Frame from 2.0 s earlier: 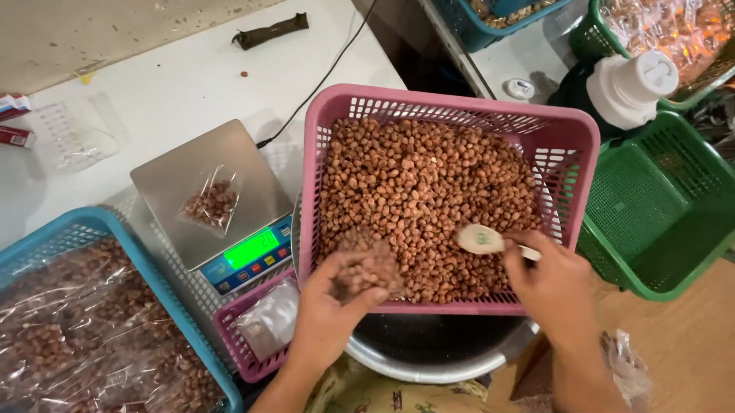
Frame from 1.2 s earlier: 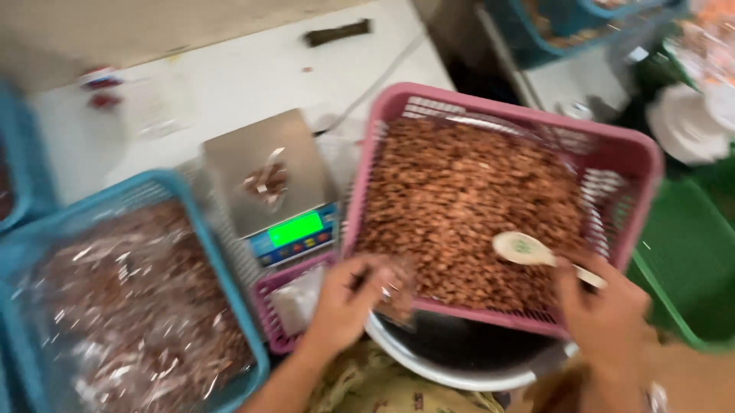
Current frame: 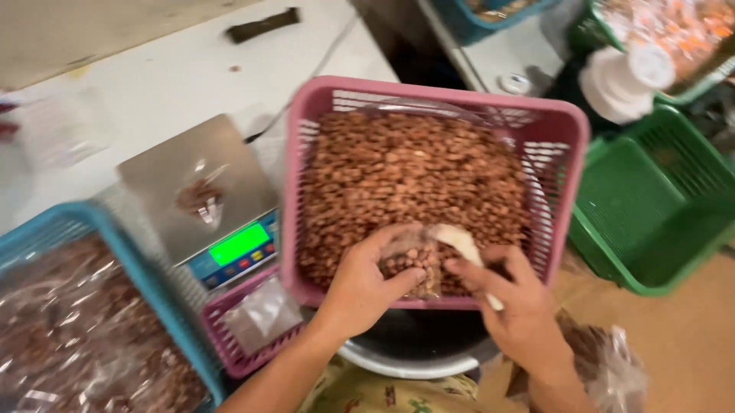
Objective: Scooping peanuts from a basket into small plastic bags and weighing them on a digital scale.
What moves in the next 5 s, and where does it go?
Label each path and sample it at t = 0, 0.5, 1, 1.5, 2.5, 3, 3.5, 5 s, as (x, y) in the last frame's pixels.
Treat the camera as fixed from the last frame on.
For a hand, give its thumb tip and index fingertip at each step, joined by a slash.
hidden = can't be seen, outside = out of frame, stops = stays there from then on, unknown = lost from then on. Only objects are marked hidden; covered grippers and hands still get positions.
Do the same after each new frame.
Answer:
cream plastic spoon: (466, 250) (471, 256) (469, 255) (498, 242) (463, 236) (460, 237) (476, 237) (522, 205)
small clear bag of peanuts: (413, 264) (434, 272) (442, 291) (352, 288) (206, 200) (206, 200) (206, 200) (172, 170)
small clear bag of peanuts: (201, 195) (201, 195) (201, 195) (201, 195) (208, 236) (335, 256) (372, 261) (200, 204)
left hand: (423, 267)/(420, 225) (447, 273)/(454, 248) (441, 262)/(448, 280) (351, 267)/(360, 284) (252, 249)/(162, 193) (348, 285)/(325, 219) (380, 290)/(373, 232) (197, 161)/(185, 156)
right hand: (483, 284)/(452, 261) (483, 288)/(456, 267) (480, 285)/(457, 263) (514, 268)/(507, 246) (480, 244)/(475, 236) (478, 241)/(474, 235) (501, 239)/(493, 234) (558, 220)/(551, 206)

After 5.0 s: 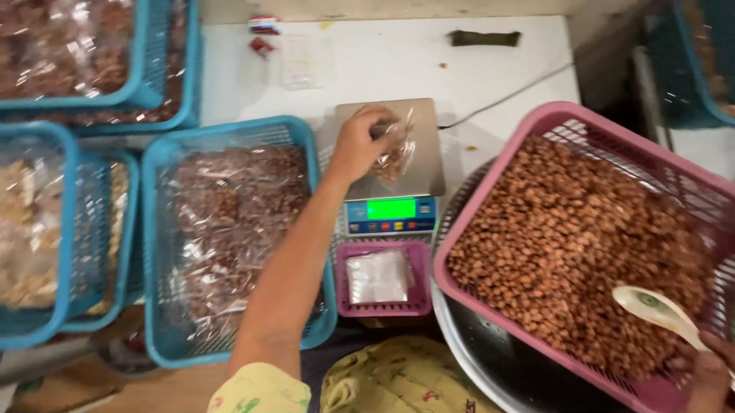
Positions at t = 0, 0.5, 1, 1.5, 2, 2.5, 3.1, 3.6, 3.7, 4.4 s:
cream plastic spoon: (666, 315) (662, 312) (657, 306) (681, 338) (656, 328) (638, 305) (691, 317) (662, 294) (663, 300) (637, 306)
small clear bag of peanuts: (381, 131) (184, 188) hidden hidden hidden hidden hidden hidden hidden hidden
small clear bag of peanuts: hidden hidden hidden hidden (396, 272) (528, 285) (582, 284) (605, 294) (610, 286) (538, 267)
left hand: (400, 132)/(392, 124) (182, 187)/(182, 172) (262, 201)/(239, 194) (376, 290)/(367, 284) (402, 283)/(374, 289) (512, 276)/(527, 268) (589, 276)/(579, 268) (605, 303)/(606, 280) (613, 314)/(618, 284) (548, 299)/(548, 263)

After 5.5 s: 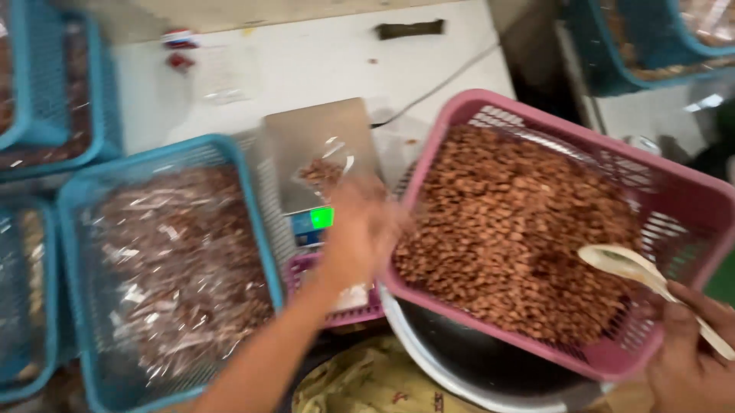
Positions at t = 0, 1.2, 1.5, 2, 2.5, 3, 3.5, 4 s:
cream plastic spoon: (643, 275) (601, 262) (615, 269) (610, 293) (580, 272) (590, 270) (617, 284) (596, 265)
small clear bag of peanuts: (324, 171) (167, 226) (161, 213) hidden hidden hidden hidden hidden
small clear bag of peanuts: (373, 206) (321, 173) stops
small clear bag of peanuts: hidden hidden hidden hidden (338, 279) (438, 260) (515, 265) (534, 263)
left hand: (393, 203)/(392, 205) (193, 218)/(171, 218) (205, 212)/(155, 210) (325, 306)/(319, 298) (329, 300)/(323, 293) (403, 276)/(430, 256) (519, 255)/(511, 251) (538, 294)/(543, 259)
right hand: (680, 294)/(674, 285) (638, 277)/(629, 261) (653, 282)/(642, 272) (621, 304)/(616, 288) (578, 265)/(560, 263) (615, 273)/(599, 267) (648, 281)/(631, 271) (612, 280)/(597, 270)

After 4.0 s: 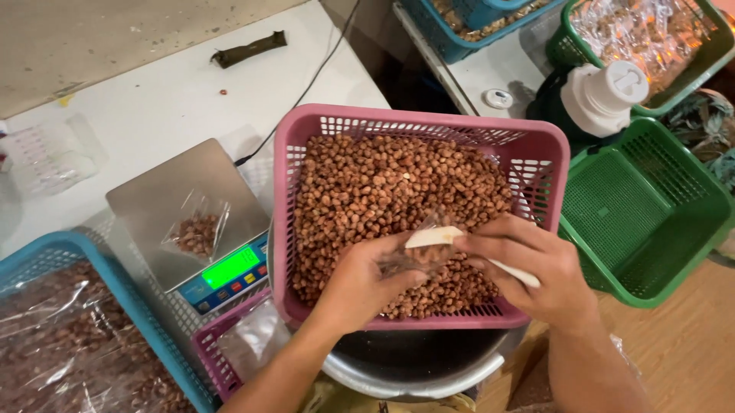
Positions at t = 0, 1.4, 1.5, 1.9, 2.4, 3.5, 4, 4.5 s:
cream plastic spoon: (457, 241) (494, 231) (480, 234) (465, 240) (474, 239) (491, 225) (480, 234) (449, 250)
small clear bag of peanuts: (196, 231) (155, 199) (126, 197) (257, 246) (377, 276) (322, 281) (175, 223) (184, 223)
small clear bag of peanuts: (420, 250) (184, 229) (181, 231) (181, 231) (181, 231) (181, 231) (151, 197) (365, 260)
left hand: (426, 282)/(423, 245) (177, 192)/(164, 174) (154, 199)/(137, 177) (269, 271)/(192, 211) (384, 302)/(384, 246) (305, 269)/(324, 269) (165, 199)/(156, 181) (375, 277)/(345, 209)
right hand: (473, 251)/(459, 245) (510, 227)/(510, 219) (496, 235)/(499, 227) (487, 239)/(480, 233) (490, 238)/(483, 232) (518, 235)/(512, 222) (498, 233)/(498, 223) (470, 275)/(453, 254)

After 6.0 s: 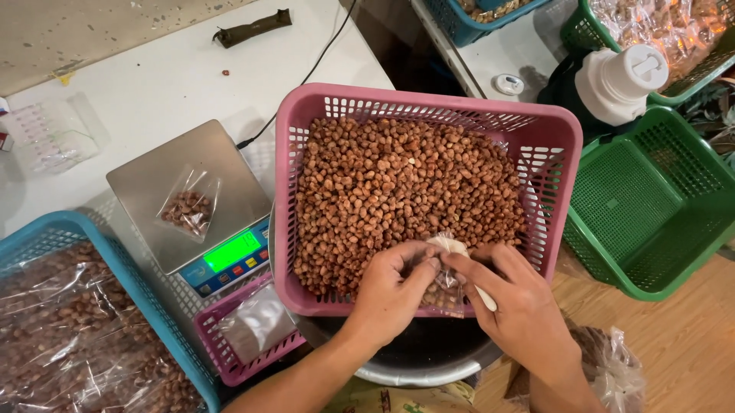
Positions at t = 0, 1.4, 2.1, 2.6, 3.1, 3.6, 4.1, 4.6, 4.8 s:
cream plastic spoon: (462, 259) (492, 229) (500, 222) (507, 217) (492, 229) (474, 220) (506, 225) (487, 208) (492, 213)
small clear bag of peanuts: (188, 206) (158, 174) (78, 302) hidden hidden hidden hidden hidden hidden
small clear bag of peanuts: (442, 287) (188, 206) stops
small clear bag of peanuts: hidden hidden hidden hidden (258, 317) (322, 274) (411, 237) (419, 228) (406, 228)
left hand: (435, 260)/(451, 264) (164, 165)/(155, 159) (80, 296)/(69, 291) (254, 326)/(242, 319) (254, 335)/(234, 340) (311, 286)/(305, 276) (402, 228)/(398, 230) (405, 222)/(410, 220) (402, 225)/(399, 222)
right hand: (469, 278)/(447, 255) (506, 232)/(506, 217) unknown

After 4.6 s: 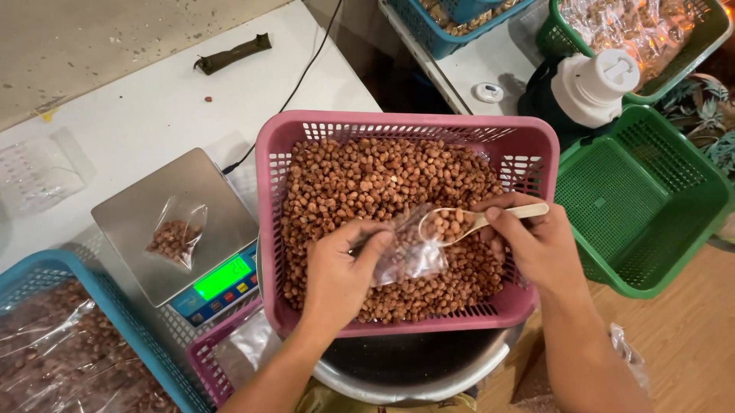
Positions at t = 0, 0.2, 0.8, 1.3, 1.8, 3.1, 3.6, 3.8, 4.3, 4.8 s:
cream plastic spoon: (473, 221) (479, 226) (485, 235) (474, 249) (515, 223) (453, 243) (484, 217) (475, 217) (471, 234) (438, 271)
small clear bag of peanuts: (176, 236) (176, 236) (176, 236) (176, 236) (176, 236) (176, 236) (176, 236) (176, 236) (133, 219) (391, 281)
small clear bag of peanuts: (407, 247) (394, 248) (399, 271) (410, 266) (411, 251) (404, 274) (287, 298) (186, 229) (159, 244) (159, 244)
left hand: (391, 242)/(397, 239) (389, 246)/(386, 242) (379, 258)/(389, 252) (393, 266)/(395, 256) (423, 284)/(418, 247) (414, 299)/(399, 240) (258, 281)/(275, 278) (167, 199)/(184, 218) (157, 227)/(110, 206) (399, 287)/(404, 243)
right hand: (488, 214)/(478, 209) (498, 215)/(487, 210) (505, 225)/(493, 221) (493, 245)/(477, 238) (533, 237)/(525, 227) (482, 256)/(471, 251) (512, 223)/(506, 212) (502, 218)/(499, 208) (492, 237)/(485, 224) (449, 297)/(420, 279)

